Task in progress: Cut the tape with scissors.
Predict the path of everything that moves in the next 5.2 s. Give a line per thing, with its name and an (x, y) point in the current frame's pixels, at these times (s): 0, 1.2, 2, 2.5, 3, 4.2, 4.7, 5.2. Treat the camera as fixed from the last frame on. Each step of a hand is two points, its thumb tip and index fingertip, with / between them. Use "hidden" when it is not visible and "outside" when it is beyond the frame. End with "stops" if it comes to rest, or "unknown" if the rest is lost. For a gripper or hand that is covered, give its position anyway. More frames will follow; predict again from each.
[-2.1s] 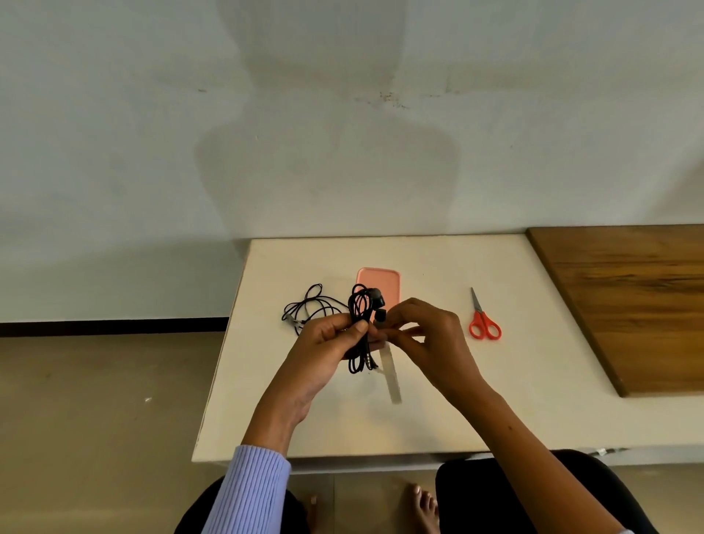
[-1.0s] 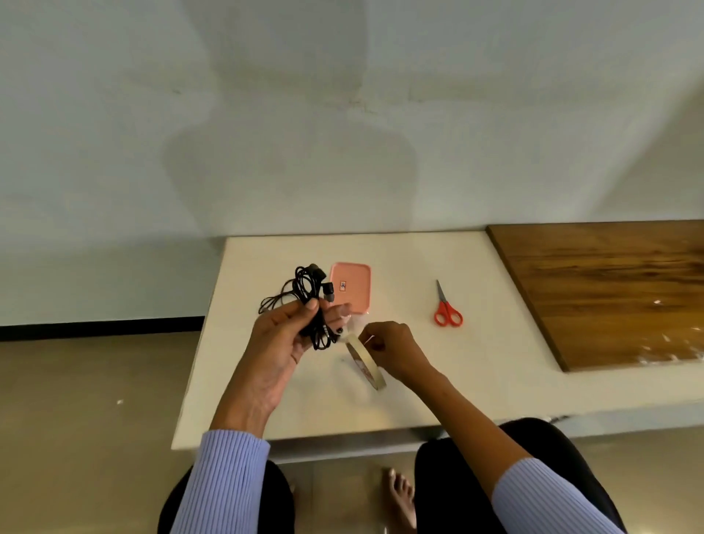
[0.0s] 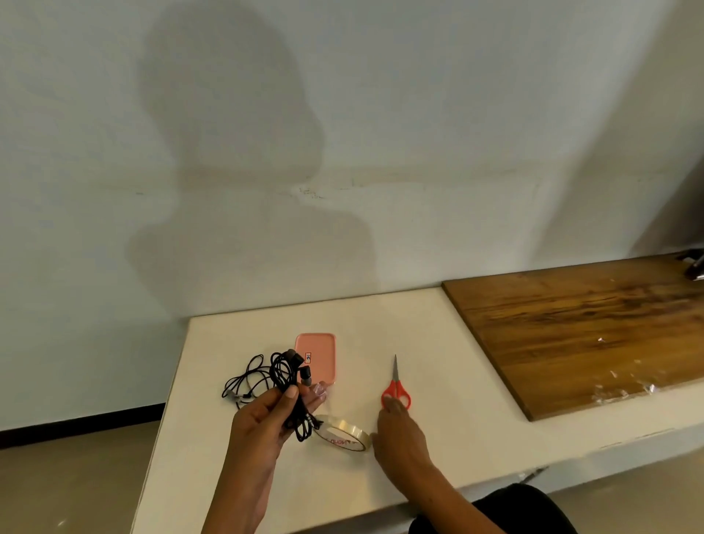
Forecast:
coiled black earphones: (294, 394) (286, 399) (281, 402) (277, 406) (279, 405) (271, 396) (293, 404) (337, 407)
roll of clear tape: (341, 434) (335, 433) (330, 435) (329, 443) (330, 441) (347, 429) (346, 417) (362, 415)
red-handled scissors: (396, 386) (375, 412) (363, 405) (338, 474) (318, 450) (372, 422) (388, 403) (396, 411)
left hand: (298, 390)/(315, 388) (288, 389)/(304, 381) (283, 393)/(300, 388) (279, 399)/(296, 395) (278, 399)/(297, 391) (272, 391)/(288, 385) (296, 399)/(311, 394) (340, 403)/(353, 396)
right hand: (375, 427)/(383, 402) (385, 417)/(387, 407) (369, 419)/(370, 405) (339, 446)/(300, 497) (325, 431)/(277, 461) (361, 405)/(350, 422) (388, 376)/(358, 410) (385, 383)/(375, 423)

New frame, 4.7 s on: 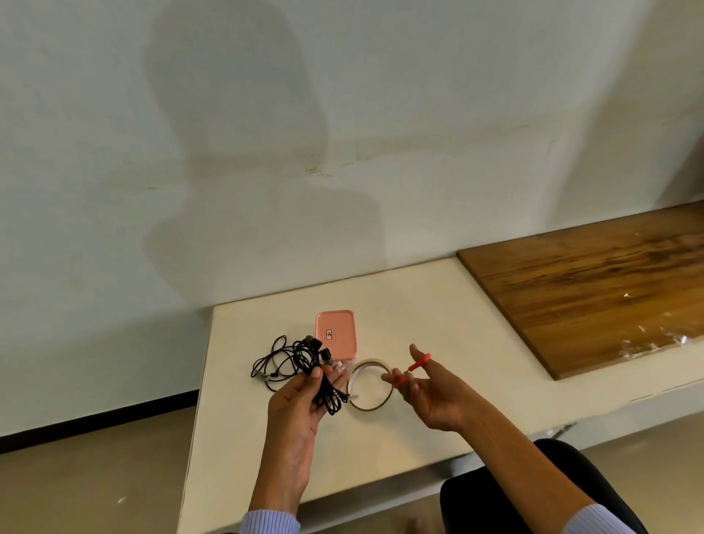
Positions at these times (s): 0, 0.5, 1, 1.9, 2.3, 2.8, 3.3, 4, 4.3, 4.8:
coiled black earphones: (318, 375) (361, 377) (370, 384) (355, 364) (315, 407) (309, 403) (307, 402) (297, 403) (311, 401) (328, 412)
roll of clear tape: (371, 385) (386, 383) (388, 381) (388, 384) (378, 381) stops
red-handled scissors: (410, 370) (419, 378) (431, 366) (419, 352) (421, 348) (421, 358) stops
left hand: (320, 371)/(334, 366) (364, 373)/(376, 366) (370, 382)/(382, 374) (356, 362)/(369, 352) (320, 385)/(331, 375) (308, 399)/(325, 393) (306, 396)/(321, 390) (298, 396)/(313, 392) (314, 394)/(331, 389) (327, 400)/(341, 412)
right hand: (409, 345)/(382, 379) (406, 352)/(399, 391) (424, 340)/(417, 373) (421, 363)/(431, 357) (426, 364)/(420, 361) (367, 357)/(366, 377) (347, 407)/(347, 398) (359, 410)/(341, 403) (340, 395)/(338, 403) (326, 409)/(329, 413)

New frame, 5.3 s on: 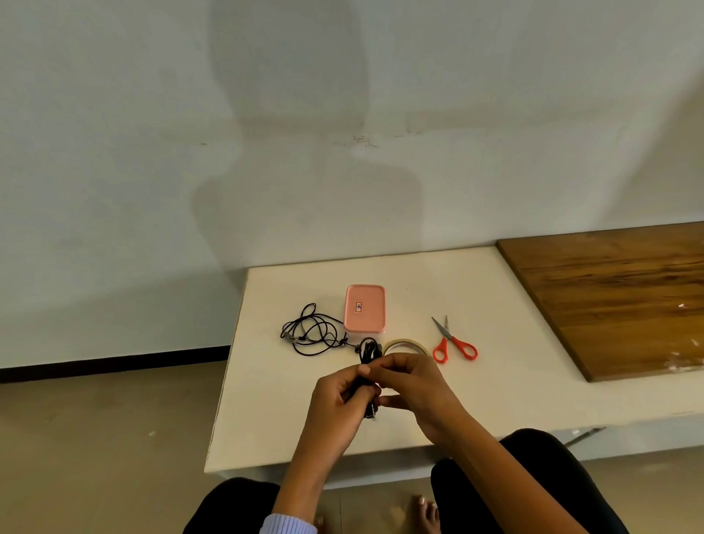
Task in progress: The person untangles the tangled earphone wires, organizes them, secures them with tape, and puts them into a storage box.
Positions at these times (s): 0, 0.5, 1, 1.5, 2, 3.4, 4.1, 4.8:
left hand: (369, 381)/(389, 368) (351, 354)/(375, 372) (365, 361)/(367, 331) (366, 358)/(384, 370) (359, 359)/(373, 372) (371, 359)/(384, 385) (363, 363)/(384, 395) (367, 355)/(384, 378)
right hand: (362, 368)/(362, 371) (368, 366)/(366, 366) (372, 374)/(367, 376) (369, 370)/(361, 378) (369, 361)/(362, 366) (369, 366)/(368, 373) (369, 372)/(366, 377) (375, 362)/(364, 360)

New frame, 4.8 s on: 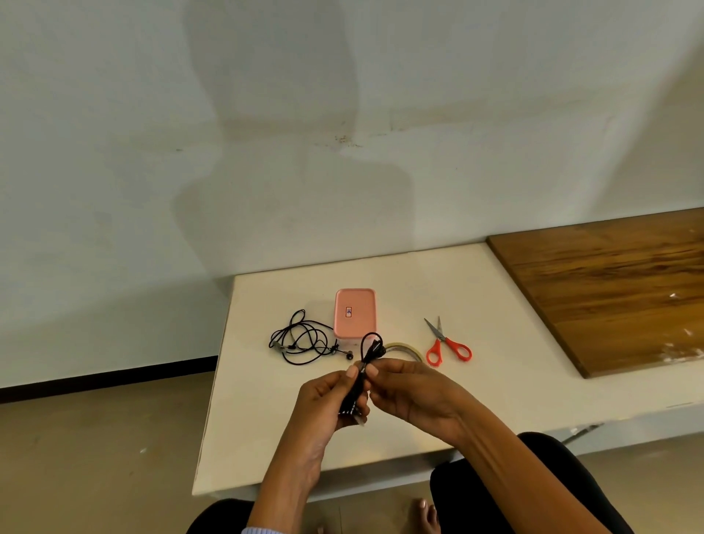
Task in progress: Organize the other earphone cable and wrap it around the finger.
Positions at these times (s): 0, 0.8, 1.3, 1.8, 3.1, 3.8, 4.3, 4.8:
coiled black earphones: (361, 375) (364, 376) (357, 370) (290, 386) (244, 397) stops
loose black earphones: (303, 338) (303, 338) (303, 338) (303, 338) (322, 345) (358, 373) (351, 357) (349, 359)
left hand: (356, 365)/(374, 388) (358, 362)/(380, 385) (355, 358)/(377, 384) (234, 374)/(240, 370) (295, 388)/(296, 376) (314, 339)/(343, 344) (337, 352)/(338, 343) (326, 353)/(332, 344)
right hand: (365, 373)/(353, 370) (366, 367)/(364, 372) (360, 360)/(358, 370) (276, 387)/(295, 381) (312, 327)/(311, 317) (353, 361)/(352, 341) (347, 370)/(345, 331) (376, 333)/(356, 323)

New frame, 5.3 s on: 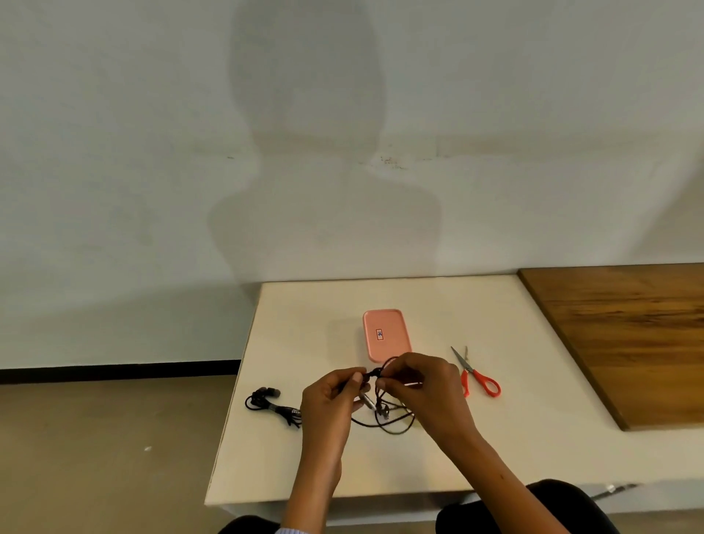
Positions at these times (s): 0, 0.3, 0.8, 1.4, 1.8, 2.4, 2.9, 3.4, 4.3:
loose black earphones: (385, 401) (384, 395) (383, 396) (381, 388) (404, 411) (434, 406) (411, 419) (415, 414) (448, 418)
left hand: (355, 374)/(366, 367) (365, 373)/(372, 371) (359, 367)/(368, 365) (376, 390)/(377, 370) (333, 372)/(337, 359) (279, 386)/(282, 376) (375, 384)/(380, 368) (334, 376)/(338, 366) (320, 392)/(320, 368)
right hand: (378, 382)/(380, 375) (382, 377)/(378, 364) (380, 379)/(380, 366) (375, 387)/(368, 377) (395, 367)/(392, 368) (406, 362)/(404, 365) (373, 381)/(368, 377) (424, 387)/(407, 378) (418, 374)/(414, 375)

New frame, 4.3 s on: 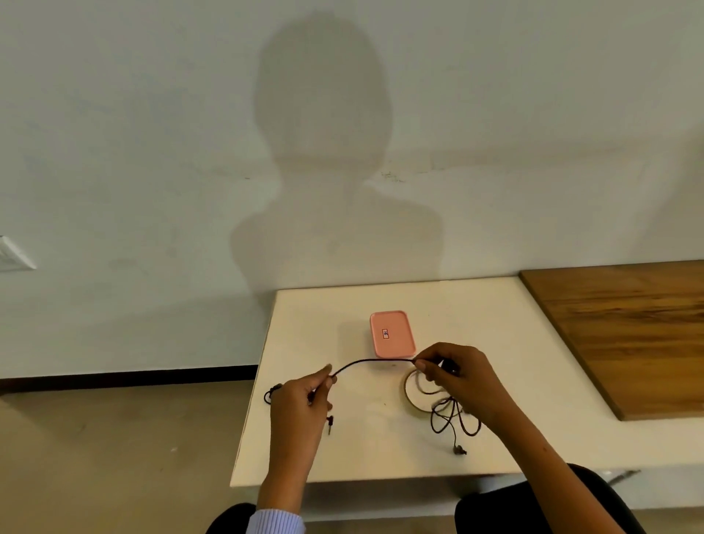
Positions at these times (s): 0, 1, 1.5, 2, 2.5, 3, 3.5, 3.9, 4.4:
loose black earphones: (444, 403) (431, 375) (406, 394) (395, 382) (388, 389) (389, 373) (399, 398) (381, 383) (375, 375)
left hand: (330, 381)/(330, 361) (320, 351)/(323, 340) (384, 371)/(390, 352) (369, 357)/(373, 353) (357, 348)/(357, 355) (343, 347)/(346, 361) (399, 376)/(393, 378) (369, 361)/(377, 365) (365, 351)/(368, 352)
right hand: (418, 364)/(414, 365) (419, 361)/(413, 357) (393, 372)/(388, 353) (405, 370)/(407, 365) (399, 368)/(395, 369) (418, 366)/(415, 364) (410, 360)/(395, 351) (401, 363)/(399, 342) (376, 385)/(379, 381)

